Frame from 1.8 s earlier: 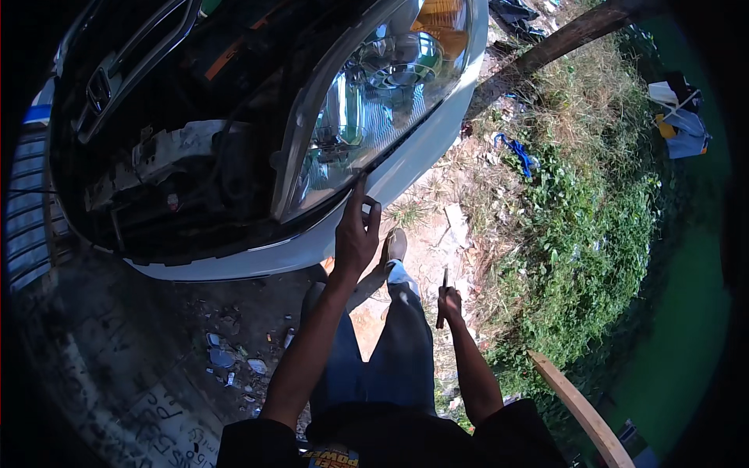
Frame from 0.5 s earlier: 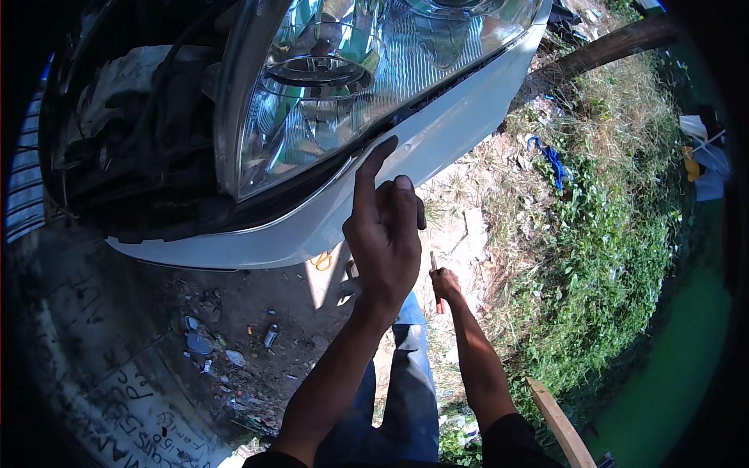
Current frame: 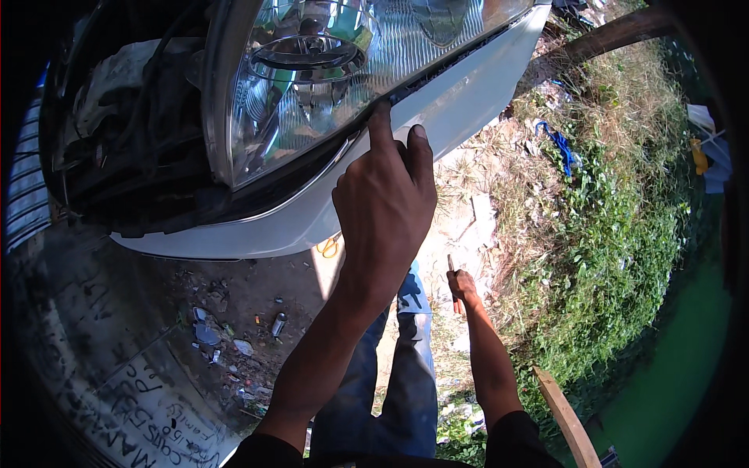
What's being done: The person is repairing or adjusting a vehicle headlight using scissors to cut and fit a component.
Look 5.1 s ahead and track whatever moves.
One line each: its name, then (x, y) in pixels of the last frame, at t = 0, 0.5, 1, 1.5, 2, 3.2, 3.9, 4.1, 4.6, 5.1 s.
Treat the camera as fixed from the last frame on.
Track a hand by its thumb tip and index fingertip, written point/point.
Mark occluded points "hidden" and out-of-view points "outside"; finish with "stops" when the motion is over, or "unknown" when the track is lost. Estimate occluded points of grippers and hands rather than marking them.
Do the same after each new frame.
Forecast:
orange-handled scissors: (330, 245) (330, 245) (330, 245) (330, 245) (330, 245) (339, 245) (336, 322) (353, 359) (379, 402) (554, 270)
red-handled pliers: (453, 283) (439, 280) (456, 246) (463, 243) stops
left hand: (416, 136)/(378, 103) (413, 136)/(383, 102) (390, 139)/(407, 139) (410, 142)/(409, 115) (399, 301)/(403, 298) (353, 378)/(355, 382) (341, 345)/(341, 340) (345, 340)/(338, 326) (362, 328)/(382, 330) (522, 306)/(521, 283)
right hand: (447, 271)/(453, 280) (433, 268)/(438, 276) (458, 248)/(468, 236) (434, 113)/(434, 86) (472, 102)/(463, 72) (352, 249)/(343, 238) (354, 317)/(357, 304) (371, 350)/(368, 337) (396, 387)/(406, 352) (490, 338)/(491, 294)

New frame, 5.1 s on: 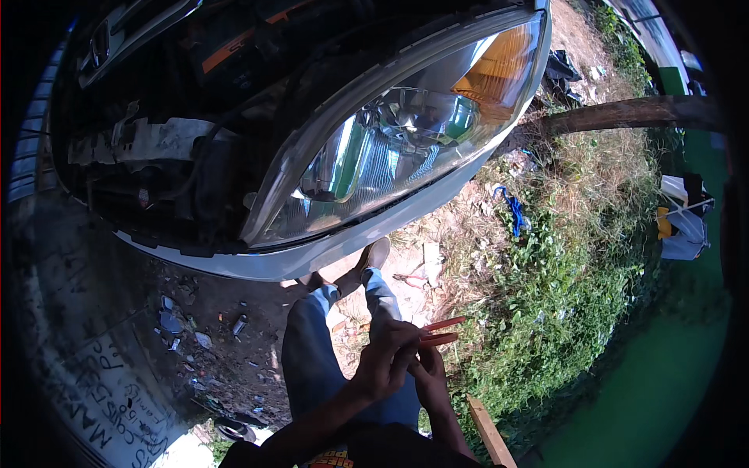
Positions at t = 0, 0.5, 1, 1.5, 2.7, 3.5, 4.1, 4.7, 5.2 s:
orange-handled scissors: (424, 336) (433, 294) (452, 230) (414, 237) (408, 235) (412, 232) (405, 237) (416, 233) (393, 236)
left hand: (415, 347)/(416, 335) (430, 387)/(449, 366) (351, 240)/(354, 224) (356, 251)/(351, 225) (356, 248)/(356, 224) (353, 245)/(352, 220) (348, 244)/(354, 223) (355, 248)/(356, 229) (360, 248)/(361, 237)
right hand: (404, 362)/(411, 333) (443, 309)/(431, 296) (442, 214)/(431, 209) (402, 219)/(396, 221) (384, 221)/(382, 218) (385, 219)/(380, 224) (382, 223)/(380, 224) (410, 223)/(409, 225) (403, 226)/(402, 225)

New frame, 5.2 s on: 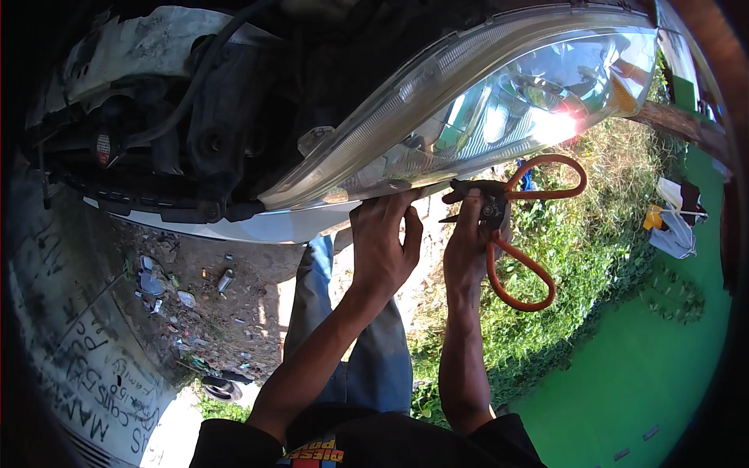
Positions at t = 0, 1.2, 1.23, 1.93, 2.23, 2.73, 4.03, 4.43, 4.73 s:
orange-handled scissors: (499, 214) (493, 236) (492, 232) (467, 238) (472, 235) (458, 245) (460, 339) (454, 332) (454, 319)
left hand: (412, 211)/(416, 198) (414, 225)/(419, 205) (415, 225)/(420, 203) (404, 222)/(404, 206) (403, 222)/(404, 205) (398, 216)/(407, 190) (385, 168)/(403, 159) (380, 172)/(400, 158) (347, 177)/(396, 155)
right hand: (475, 192)/(469, 190) (473, 205)/(466, 201) (477, 203)/(469, 198) (453, 208)/(453, 197) (457, 203)/(455, 194) (445, 217)/(447, 207) (460, 326)/(456, 322) (453, 320)/(449, 314) (449, 309)/(446, 304)

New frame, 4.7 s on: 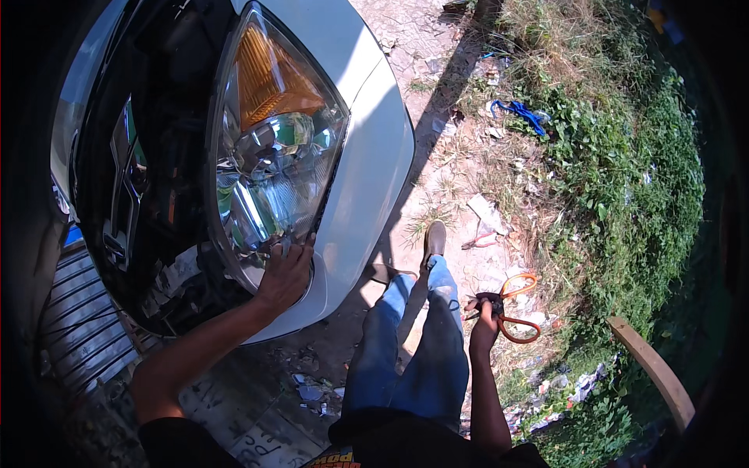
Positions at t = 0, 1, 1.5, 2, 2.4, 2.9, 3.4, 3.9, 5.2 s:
orange-handled scissors: (499, 307) (445, 268) (383, 227) (371, 231) (380, 233) (370, 233) (369, 230) (372, 235) (358, 191)
left hand: (299, 263)/(310, 235) (335, 272)/(335, 274) (341, 256)/(338, 250) (340, 250)/(338, 244) (336, 261)/(335, 254) (339, 253)/(338, 247) (338, 257)/(338, 251) (344, 255)/(337, 240) (323, 247)/(312, 236)
right hand: (486, 300)/(482, 297) (419, 262)/(412, 262) (357, 227)/(364, 221) (351, 232)/(356, 227) (358, 231)/(365, 225) (349, 234)/(355, 227) (349, 228)/(354, 222) (351, 229)/(355, 222) (338, 200)/(337, 187)

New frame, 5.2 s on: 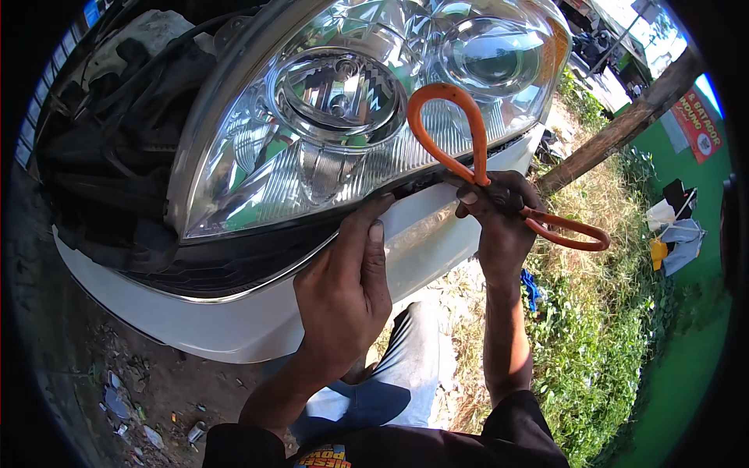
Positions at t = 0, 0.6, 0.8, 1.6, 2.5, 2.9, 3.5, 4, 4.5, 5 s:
orange-handled scissors: (503, 198) (494, 189) (487, 194) (507, 194) (498, 216) (453, 248) (467, 224) (485, 221) (488, 231) (480, 228)
left hand: (384, 233)/(387, 200) (383, 211)/(387, 193) (384, 214)/(386, 196) (380, 238)/(391, 200) (372, 239)/(375, 199) (376, 242)/(374, 207) (379, 252)/(374, 229) (379, 268)/(378, 235) (383, 260)/(386, 201) (381, 262)/(388, 203)
right hand: (458, 192)/(471, 176) (458, 174)/(468, 182) (455, 180)/(470, 178) (472, 182)/(488, 181) (467, 203)/(474, 189) (425, 237)/(438, 218) (436, 226)/(437, 204) (450, 226)/(453, 203) (454, 233)/(457, 212) (441, 229)/(440, 202)

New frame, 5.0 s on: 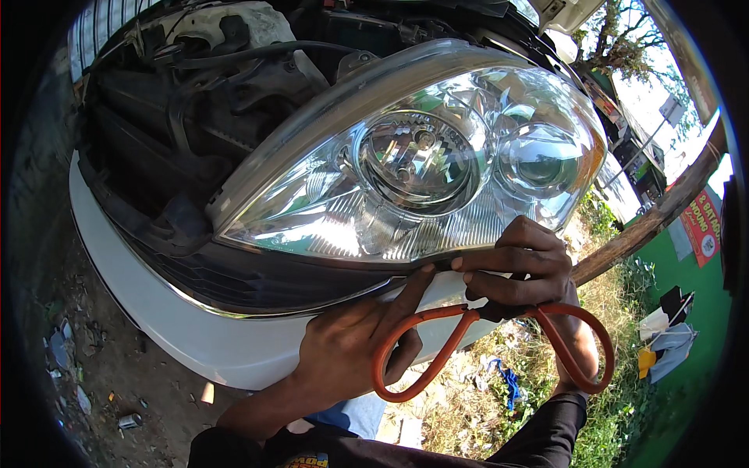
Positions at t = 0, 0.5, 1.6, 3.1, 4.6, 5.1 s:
orange-handled scissors: (502, 311) (525, 300) (535, 270) (513, 272) (564, 361) hidden
left hand: (398, 328)/(423, 273) (396, 334)/(418, 275) (434, 307)/(437, 261) (431, 299)/(437, 258) (324, 419)/(330, 406) (259, 389)/(257, 378)
right hand: (464, 307)/(472, 282) (481, 297)/(495, 281) (508, 261)/(506, 258) (486, 260)/(481, 257) (559, 352)/(555, 344) (447, 433)/(440, 431)

